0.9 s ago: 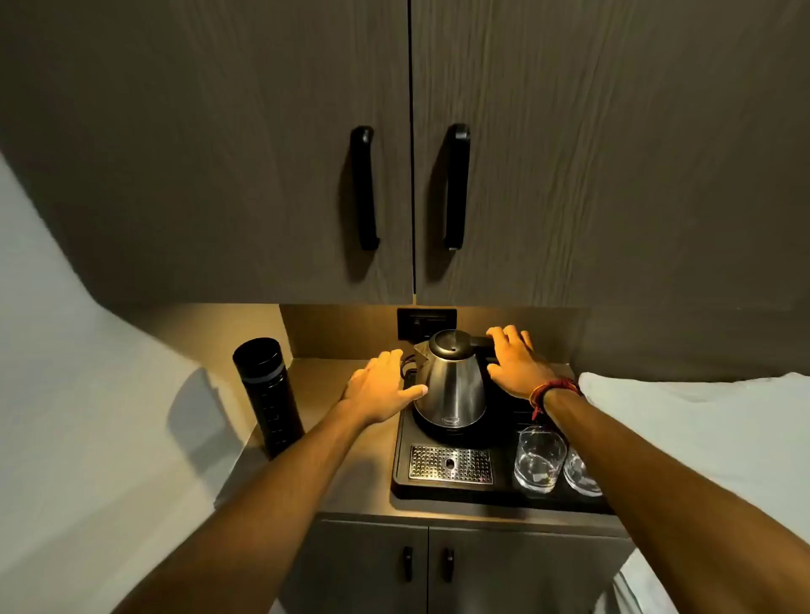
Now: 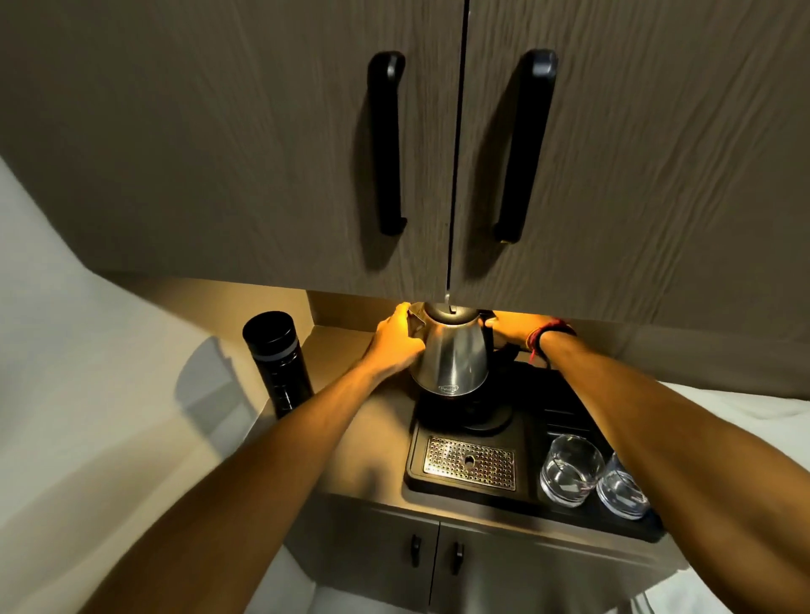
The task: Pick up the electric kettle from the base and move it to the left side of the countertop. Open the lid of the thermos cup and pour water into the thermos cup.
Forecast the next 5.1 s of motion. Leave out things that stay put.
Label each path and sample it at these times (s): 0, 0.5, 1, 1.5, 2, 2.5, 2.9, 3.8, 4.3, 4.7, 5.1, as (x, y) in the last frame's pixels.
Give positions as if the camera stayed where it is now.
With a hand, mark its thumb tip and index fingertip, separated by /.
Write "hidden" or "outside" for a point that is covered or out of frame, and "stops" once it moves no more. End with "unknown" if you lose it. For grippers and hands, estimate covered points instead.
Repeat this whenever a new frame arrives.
stainless steel electric kettle: (451, 353) (362, 369) (351, 382) (350, 386) (350, 386) (351, 383) (341, 388) (354, 376) stops
black thermos body: (286, 377) (286, 377) (286, 377) (286, 377) (286, 377) (286, 377) (282, 391) (287, 383) (291, 366) (282, 365) (273, 367)
round black thermos lid: (270, 333) (270, 333) (272, 321) (277, 327) (333, 377) (361, 457) (355, 455) stops
left hand: (417, 351)/(414, 318) (330, 349)/(326, 301) (301, 343)/(303, 304) (301, 342)/(283, 304) (358, 396)/(336, 365) (372, 426)/(348, 408) (304, 369)/(247, 346) (324, 371)/(291, 345) (331, 366)/(297, 335) stops
right hand: (479, 327)/(490, 336) (402, 333)/(405, 326) (385, 360)/(384, 338) (379, 378)/(372, 329) (368, 356)/(371, 334) (336, 349)/(369, 347) (347, 335)/(361, 351) (381, 341)/(380, 326) (379, 340)/(377, 325) (381, 341)/(376, 326) (381, 336)/(377, 333)

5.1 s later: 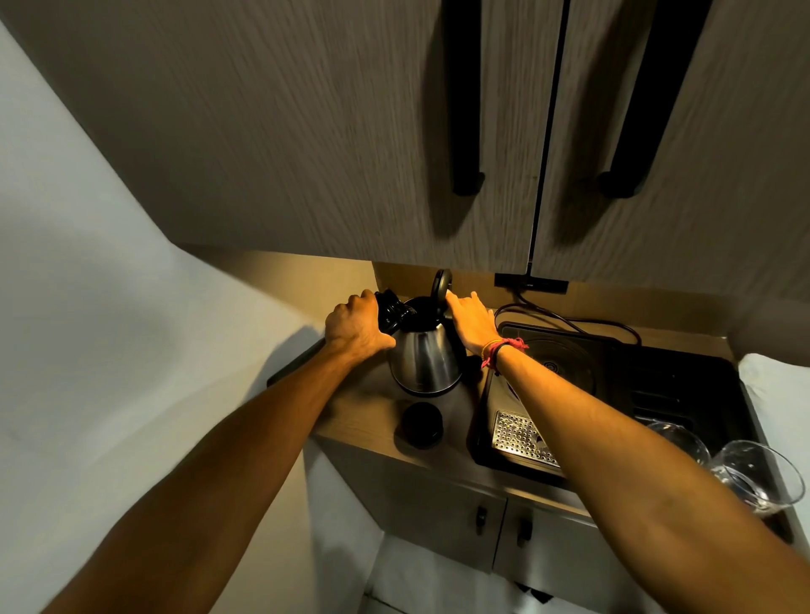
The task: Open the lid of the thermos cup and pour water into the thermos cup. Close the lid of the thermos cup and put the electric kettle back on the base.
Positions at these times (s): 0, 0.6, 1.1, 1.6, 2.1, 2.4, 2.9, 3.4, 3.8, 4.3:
stainless steel electric kettle: (425, 349) (427, 350) (426, 351) (418, 350) (408, 358) (407, 358) (405, 357) (405, 357) (405, 357) (426, 355)
black thermos body: (342, 337) (342, 336) (357, 331) (363, 351) (353, 356) (354, 356) (352, 358) (350, 368) (350, 349) (350, 349)
round black thermos lid: (421, 424) (421, 424) (421, 424) (421, 424) (421, 424) (421, 424) (412, 427) (331, 304) stops
left hand: (392, 340)/(365, 307) (392, 340)/(366, 306) (397, 332)/(364, 301) (384, 329)/(351, 311) (375, 340)/(333, 314) (374, 344)/(336, 319) (372, 346)/(337, 322) (371, 345)/(338, 319) (388, 335)/(351, 298) (448, 353)/(420, 290)
right hand: (449, 307)/(444, 303) (449, 309)/(444, 303) (450, 309)/(445, 303) (429, 304)/(437, 309) (395, 319)/(395, 292) (398, 327)/(395, 299) (407, 445)/(398, 402) (318, 325)/(314, 279) (399, 302)/(408, 268) (455, 333)/(460, 319)

